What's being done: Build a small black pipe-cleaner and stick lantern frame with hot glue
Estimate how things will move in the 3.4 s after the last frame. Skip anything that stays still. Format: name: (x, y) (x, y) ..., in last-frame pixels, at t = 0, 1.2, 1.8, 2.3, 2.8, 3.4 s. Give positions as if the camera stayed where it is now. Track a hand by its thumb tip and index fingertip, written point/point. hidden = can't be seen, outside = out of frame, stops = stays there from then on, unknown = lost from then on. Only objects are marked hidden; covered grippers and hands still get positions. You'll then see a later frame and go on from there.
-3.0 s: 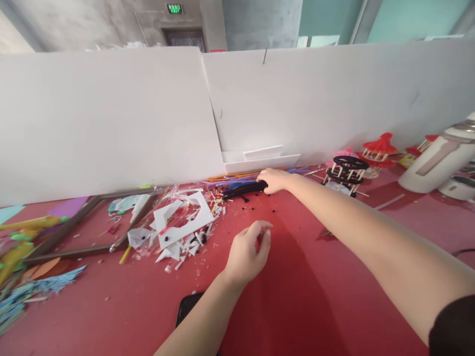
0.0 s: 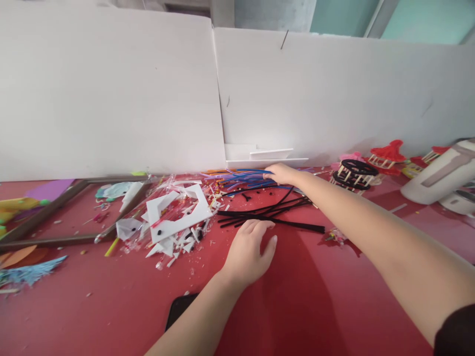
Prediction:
bunch of blue pipe cleaners: (260, 177) (271, 147) (275, 143) (263, 148) (257, 197) (244, 244)
left hand: (272, 238)/(275, 229) (268, 236)/(272, 230) (268, 237)/(273, 230) (264, 232)/(268, 224) (243, 216)/(259, 203) (243, 217)/(250, 221)
right hand: (263, 181)/(262, 176) (270, 157)/(270, 133) (270, 156)/(270, 147) (264, 152)/(260, 141) (248, 208)/(245, 205) (379, 246)/(367, 241)

